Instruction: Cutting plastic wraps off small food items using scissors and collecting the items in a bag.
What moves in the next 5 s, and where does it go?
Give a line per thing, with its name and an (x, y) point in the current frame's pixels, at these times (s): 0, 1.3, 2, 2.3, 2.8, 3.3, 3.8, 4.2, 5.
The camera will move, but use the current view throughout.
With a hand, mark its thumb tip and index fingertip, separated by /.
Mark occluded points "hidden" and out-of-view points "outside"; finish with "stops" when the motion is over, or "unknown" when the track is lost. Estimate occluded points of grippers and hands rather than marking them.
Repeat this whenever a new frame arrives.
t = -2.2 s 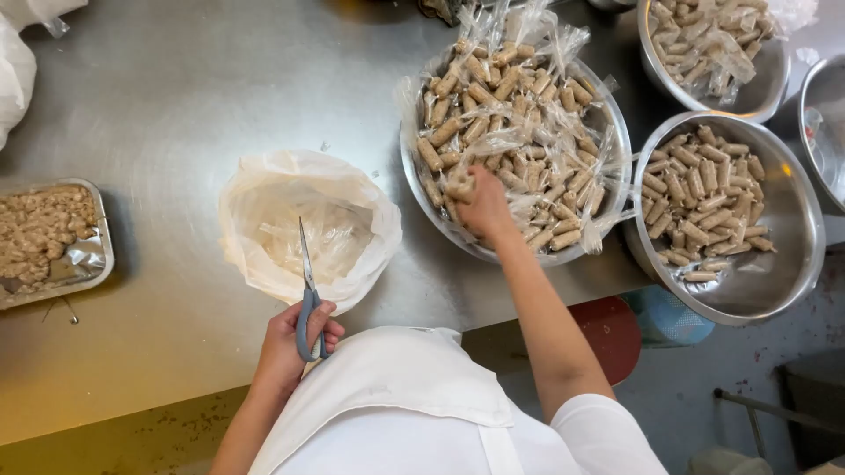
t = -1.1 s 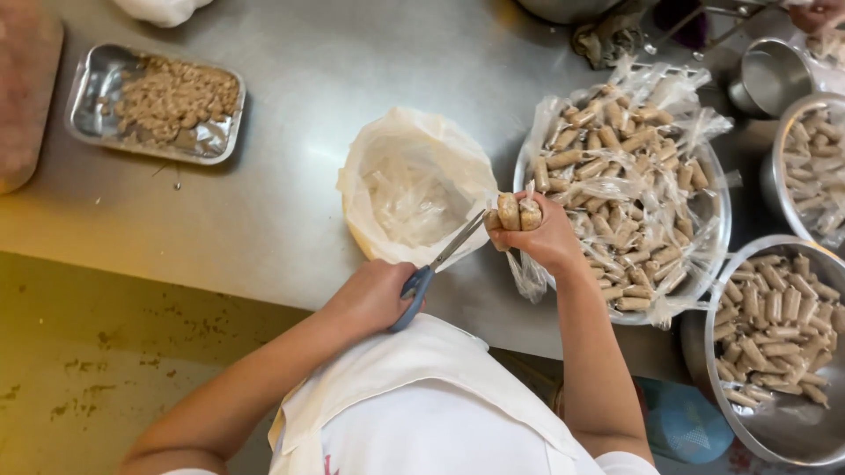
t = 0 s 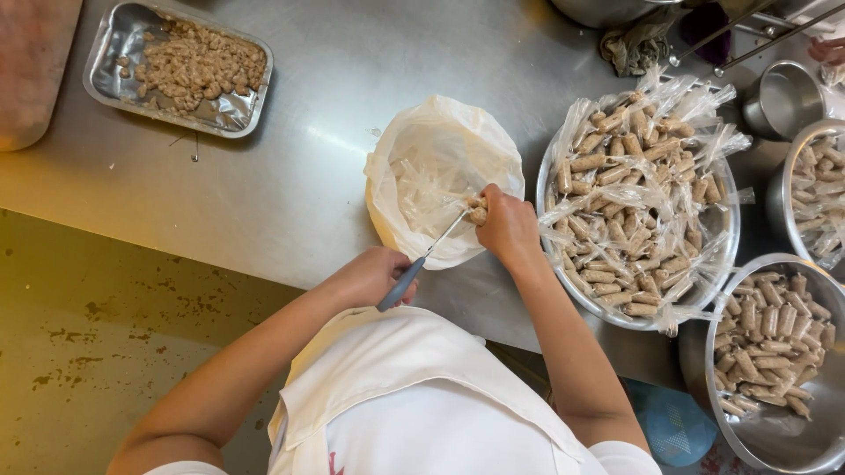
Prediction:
blue-handled scissors: (420, 261) (422, 261) (467, 276) (460, 268) (458, 266) (463, 254) (452, 256) (422, 251) (382, 137)
bunch of wrapped beige rolls: (479, 210) (484, 218) (544, 178) (541, 185) (543, 183) (524, 191) (518, 200) (574, 233) hidden
left hand: (417, 292)/(412, 287) (419, 289)/(418, 288) (472, 307)/(469, 319) (466, 292)/(463, 306) (467, 293)/(462, 304) (470, 281)/(466, 293) (460, 278)/(458, 292) (432, 269)/(430, 282) (391, 166)/(380, 140)
right hand: (485, 223)/(486, 203) (488, 229)/(491, 210) (544, 174)/(556, 159) (539, 179)/(552, 168) (544, 175)/(547, 165) (529, 180)/(524, 170) (518, 188)/(518, 181) (594, 226)/(583, 221) (477, 177)/(486, 159)

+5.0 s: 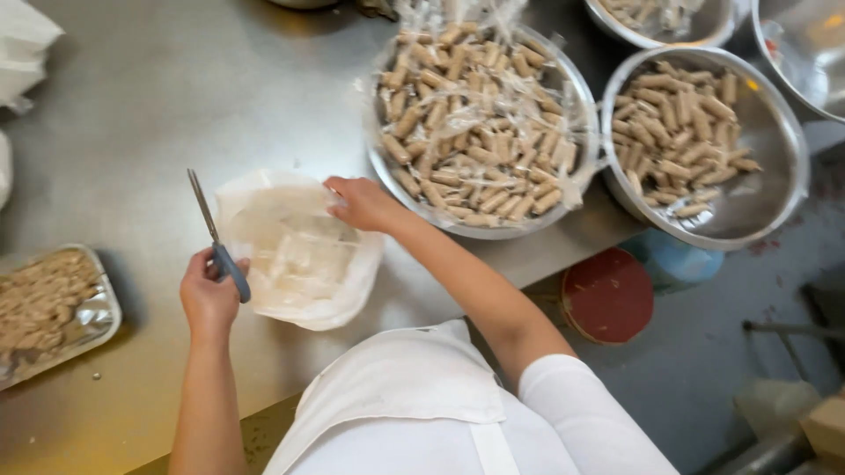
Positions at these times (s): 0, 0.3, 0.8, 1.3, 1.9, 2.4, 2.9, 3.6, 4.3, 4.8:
blue-handled scissors: (218, 247) (187, 274) (266, 189) (222, 241) (278, 235) (288, 244) (308, 237) (289, 256) (311, 331) (299, 342)
bunch of wrapped beige rolls: hidden hidden hidden hidden (521, 58) (549, 28) (485, 61) (583, 36) (352, 231) (340, 237)
left hand: (246, 262)/(220, 250) (214, 285)/(189, 275) (269, 226)/(265, 200) (247, 261)/(235, 237) (305, 252)/(283, 229) (313, 264)/(291, 243) (327, 259)/(304, 237) (320, 275)/(308, 260) (321, 359)/(317, 351) (304, 377)/(299, 372)
right hand: (327, 211)/(324, 190) (348, 169)/(360, 137) (331, 251)/(325, 245) (423, 137)/(420, 128) (517, 75)/(525, 55) (542, 43)/(553, 31) (479, 62)/(511, 38) (596, 26)/(584, 11) (358, 263)/(328, 223) (351, 268)/(325, 228)

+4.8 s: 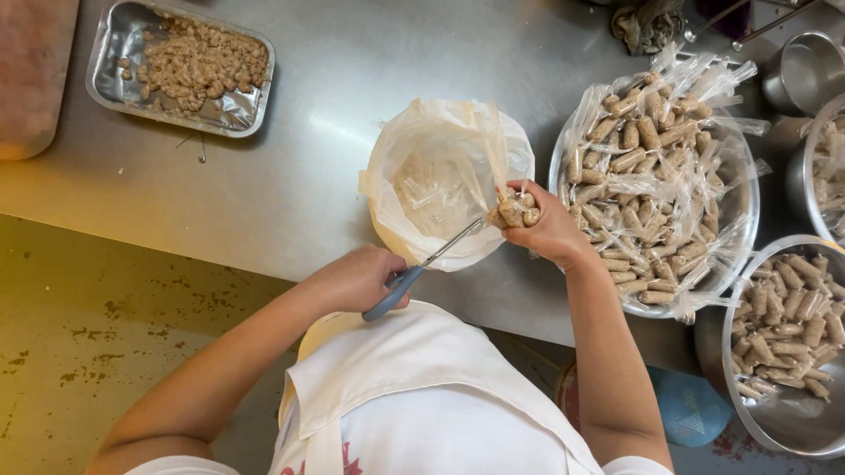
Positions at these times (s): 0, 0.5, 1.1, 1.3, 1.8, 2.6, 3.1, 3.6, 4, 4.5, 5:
blue-handled scissors: (420, 268) (418, 257) (423, 261) (424, 259) (420, 256) (472, 283) (470, 261) (466, 262) (459, 254) (440, 256) (441, 254)
bunch of wrapped beige rolls: (515, 210) (493, 207) (480, 195) (476, 199) (479, 214) (579, 158) (559, 177) (561, 172) (543, 181) (513, 189) (506, 191)
left hand: (410, 299)/(399, 291) (409, 290)/(401, 281) (418, 295)/(414, 287) (418, 295)/(418, 287) (418, 287)/(413, 288) (478, 313)/(474, 323) (478, 285)/(474, 300) (470, 291)/(466, 301) (462, 284)/(460, 293) (442, 283)/(444, 296) (445, 278)/(447, 293)
right hand: (504, 241)/(506, 192) (501, 234)/(485, 188) (490, 220)/(491, 177) (485, 226)/(486, 187) (497, 229)/(493, 217) (585, 147)/(586, 129) (555, 170)/(572, 157) (576, 159)/(573, 147) (548, 168)/(542, 157) (510, 175)/(509, 171) (505, 174)/(504, 173)

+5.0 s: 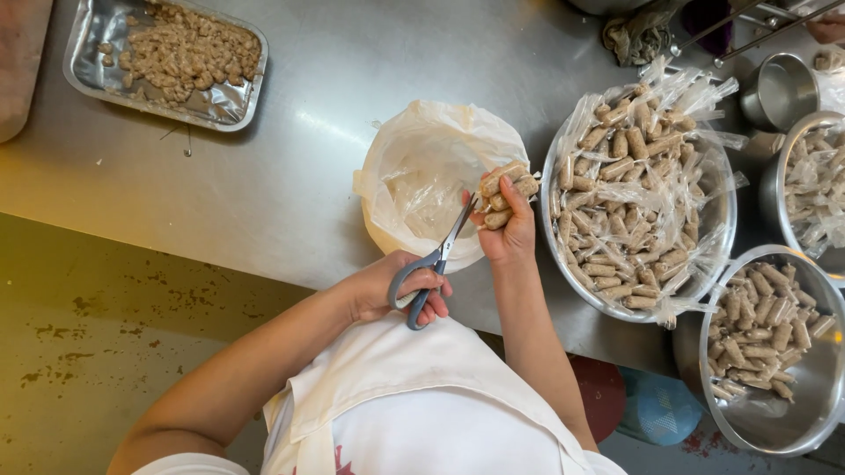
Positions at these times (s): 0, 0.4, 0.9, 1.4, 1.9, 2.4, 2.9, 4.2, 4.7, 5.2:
blue-handled scissors: (441, 256) (446, 253) (407, 229) (435, 223) (419, 214) (441, 211) (427, 220) (449, 223) (455, 248) (444, 250)
bunch of wrapped beige rolls: (504, 194) (505, 198) (804, 306) hidden hidden hidden hidden hidden hidden hidden
bunch of wrapped beige rolls: hidden hidden hidden (660, 136) (699, 114) (674, 130) (624, 142) (817, 185) (694, 148) (529, 192)
left hand: (444, 280)/(446, 294) (448, 276)/(449, 291) (412, 246)/(415, 262) (445, 240)/(445, 252) (432, 229)/(432, 241) (453, 228)/(451, 239) (442, 239)/(435, 249) (465, 243)/(457, 248) (473, 276)/(462, 259) (448, 285)/(430, 269)
right hand: (503, 178)/(502, 176) (501, 179)/(501, 180) outside/(820, 287) (654, 132)/(651, 148) (699, 128)/(689, 109) (668, 150)/(685, 130) (625, 140)/(640, 135) (800, 163)/(810, 165) (672, 149)/(697, 147) (515, 218)/(516, 187)

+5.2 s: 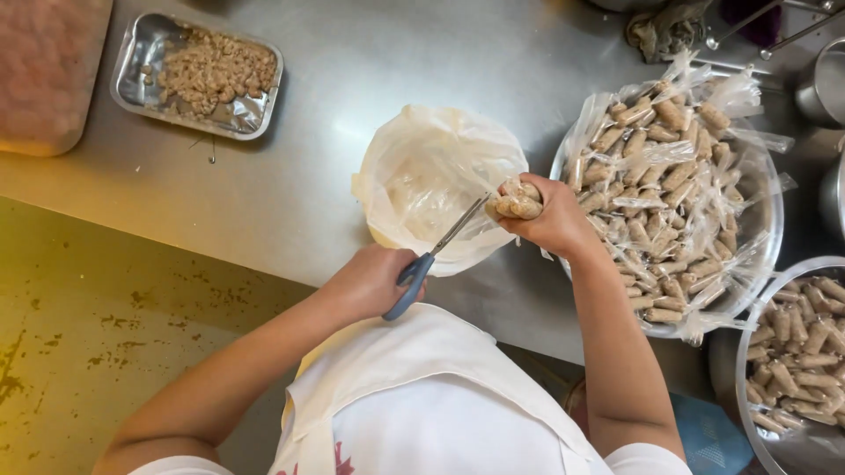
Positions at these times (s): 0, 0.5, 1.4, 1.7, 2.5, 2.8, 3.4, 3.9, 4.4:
blue-handled scissors: (429, 259) (398, 252) (393, 260) (398, 261) (396, 259) (381, 242) (442, 270) (436, 258) (431, 270)
bunch of wrapped beige rolls: (515, 201) (484, 209) (476, 209) (471, 213) (452, 232) (497, 186) (525, 180) (523, 185) (532, 187)
left hand: (430, 294)/(415, 278) (394, 287)/(386, 287) (385, 296)/(383, 291) (392, 292)/(390, 291) (389, 296)/(385, 293) (386, 270)/(390, 281) (446, 294)/(445, 306) (440, 282)/(439, 297) (433, 298)/(432, 312)
right hand: (501, 227)/(502, 196) (484, 230)/(479, 202) (483, 231)/(476, 207) (484, 234)/(476, 211) (469, 248)/(461, 229) (474, 200)/(483, 190) (519, 169)/(521, 152) (518, 174)/(520, 160) (530, 175)/(532, 162)

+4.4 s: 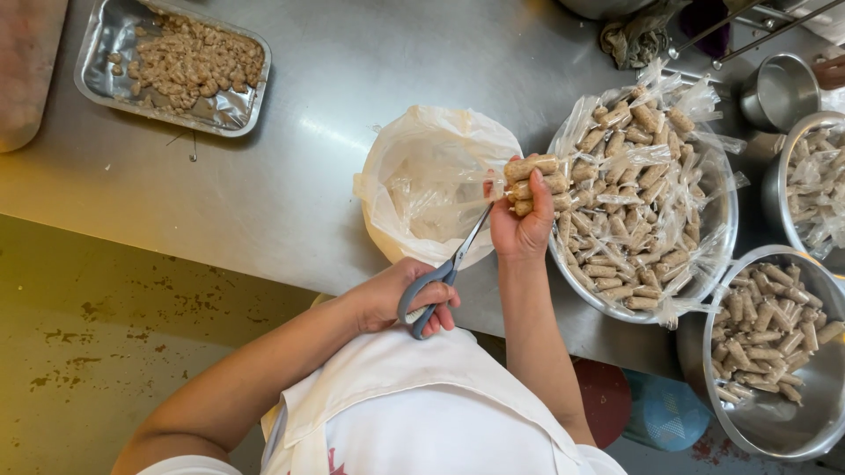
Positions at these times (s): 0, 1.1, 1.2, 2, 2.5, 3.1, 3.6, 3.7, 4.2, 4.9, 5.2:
blue-handled scissors: (450, 267) (446, 268) (441, 267) (436, 252) (451, 204) (425, 197) (433, 200) (439, 202) (453, 203) (469, 216) (442, 212)
bunch of wrapped beige rolls: (536, 185) (517, 199) (518, 199) (508, 203) (501, 215) hidden hidden hidden hidden hidden hidden
bunch of wrapped beige rolls: hidden hidden hidden hidden hidden hidden hidden hidden (682, 175) (613, 188) (694, 204)
left hand: (455, 293)/(453, 308) (453, 294)/(451, 305) (448, 291)/(444, 304) (443, 276)/(441, 291) (467, 234)/(457, 198) (418, 217)/(417, 194) (443, 225)/(422, 203) (445, 228)/(427, 204) (455, 226)/(443, 201) (458, 238)/(462, 210) (440, 236)/(434, 207)
right hand: (536, 173)/(535, 161) (508, 184)/(518, 181) (509, 183)/(528, 178) (498, 188)/(519, 189) (495, 189)/(499, 204) (827, 315)/(836, 372) (641, 163)/(663, 178) (642, 177)/(664, 173) (665, 178)/(687, 178) (605, 199)/(623, 198) (668, 196)/(692, 193)

